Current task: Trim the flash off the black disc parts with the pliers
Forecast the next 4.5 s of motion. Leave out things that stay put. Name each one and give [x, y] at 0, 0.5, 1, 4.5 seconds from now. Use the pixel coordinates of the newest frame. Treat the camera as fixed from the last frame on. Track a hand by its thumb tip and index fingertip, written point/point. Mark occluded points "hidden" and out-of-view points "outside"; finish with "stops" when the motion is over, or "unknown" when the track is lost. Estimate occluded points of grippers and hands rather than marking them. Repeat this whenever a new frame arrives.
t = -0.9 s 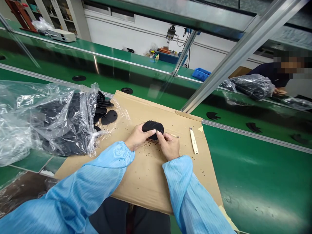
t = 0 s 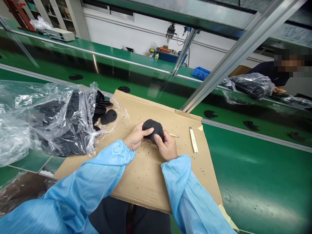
black curved plastic part: [150, 125] [153, 129] [155, 127] [155, 97]
black oval disc: [156, 133] [152, 132] [154, 132] [155, 98]
right hand: [156, 134]/[156, 136] [157, 136]/[155, 131] [158, 134]/[156, 130] [146, 112]/[143, 111]

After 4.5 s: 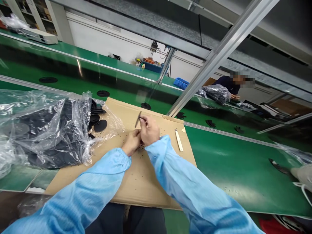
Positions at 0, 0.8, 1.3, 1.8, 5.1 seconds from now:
black oval disc: [138, 119] [144, 135] [143, 137] [141, 140] hidden
black curved plastic part: [181, 116] [181, 116] [179, 116] [193, 117] hidden
right hand: [140, 119]/[137, 118] [177, 118]/[178, 117] [175, 118]/[179, 114] [194, 118]/[195, 120] unknown

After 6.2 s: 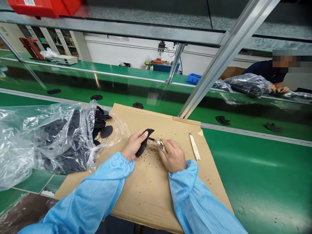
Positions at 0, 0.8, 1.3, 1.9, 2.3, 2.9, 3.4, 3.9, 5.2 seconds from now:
black oval disc: [140, 150] [142, 151] [143, 155] [136, 147] [136, 151] [134, 153] [134, 154] [134, 154] [138, 148]
black curved plastic part: [148, 133] [147, 134] [149, 134] [146, 138] [148, 144] [148, 147] [148, 149] [148, 150] [149, 138]
cream-handled cutting pliers: [161, 146] [163, 145] [169, 144] [161, 147] [157, 151] [156, 153] [157, 154] [156, 155] [158, 149]
left hand: [149, 133]/[150, 134] [150, 133]/[146, 131] [152, 138]/[147, 127] [147, 133]/[146, 131] [149, 139]/[151, 135] [152, 141]/[153, 137] [153, 142]/[155, 140] [153, 144]/[155, 140] [149, 134]/[147, 132]
right hand: [160, 146]/[159, 140] [162, 146]/[158, 142] [161, 144]/[161, 140] [158, 149]/[156, 142] [155, 153]/[153, 144] [156, 155]/[152, 148] [157, 156]/[152, 152] [159, 158]/[153, 155] [155, 153]/[156, 145]

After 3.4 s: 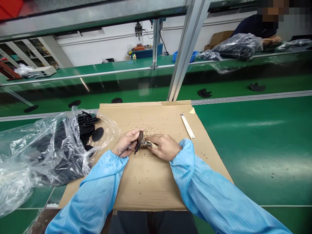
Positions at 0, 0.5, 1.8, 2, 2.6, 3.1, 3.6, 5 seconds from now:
black oval disc: [125, 150] [125, 150] [129, 143] [133, 139] [146, 134] [148, 131] [146, 132] [148, 137]
black curved plastic part: [139, 141] [139, 142] [138, 130] [137, 126] [135, 124] [136, 127] [137, 130] [141, 132]
left hand: [141, 134]/[145, 130] [141, 135]/[146, 131] [136, 126]/[136, 125] [134, 125]/[132, 124] [136, 125]/[134, 126] [141, 130]/[140, 126] [144, 133]/[145, 128] [146, 136]/[147, 131]
right hand: [150, 146]/[144, 142] [152, 147]/[146, 145] [149, 143]/[148, 135] [145, 143]/[147, 133] [150, 136]/[149, 134] [151, 131]/[152, 132] [148, 134]/[151, 132] [148, 137]/[154, 142]

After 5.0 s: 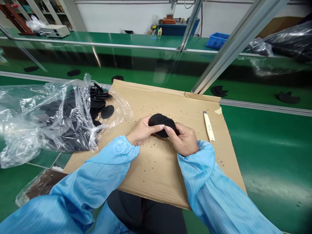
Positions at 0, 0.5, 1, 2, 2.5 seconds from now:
left hand: [164, 127]/[165, 121] [163, 125]/[162, 118] [163, 125]/[160, 119] [162, 125]/[161, 119] [160, 122]/[158, 115]
right hand: [165, 128]/[169, 135] [165, 126]/[172, 137] [165, 127]/[170, 137] [164, 127]/[167, 135] [162, 128]/[163, 128]

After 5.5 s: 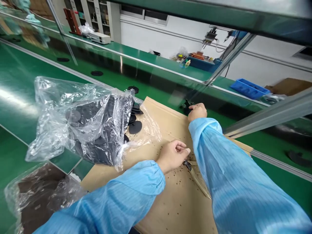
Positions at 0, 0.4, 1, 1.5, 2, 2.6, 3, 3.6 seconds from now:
black curved plastic part: [189, 104] [185, 118] [196, 151] [211, 163] [212, 163] [217, 164] [214, 174] [216, 178]
cream-handled cutting pliers: [193, 172] [193, 172] [190, 157] [196, 159] [195, 158] [192, 160] [184, 162] [183, 164]
left hand: [189, 150]/[186, 148] [185, 141]/[179, 137] [185, 148]/[181, 142] [189, 154]/[185, 147] [188, 155]/[186, 147] [189, 145]/[182, 140] [192, 149]/[189, 146] [195, 153]/[192, 150]
right hand: [190, 110]/[185, 108] [187, 124]/[188, 121] [196, 166]/[195, 155] [201, 166]/[202, 155] [200, 166]/[199, 157] [198, 169]/[196, 158] [191, 172]/[190, 161] [189, 175]/[187, 161]

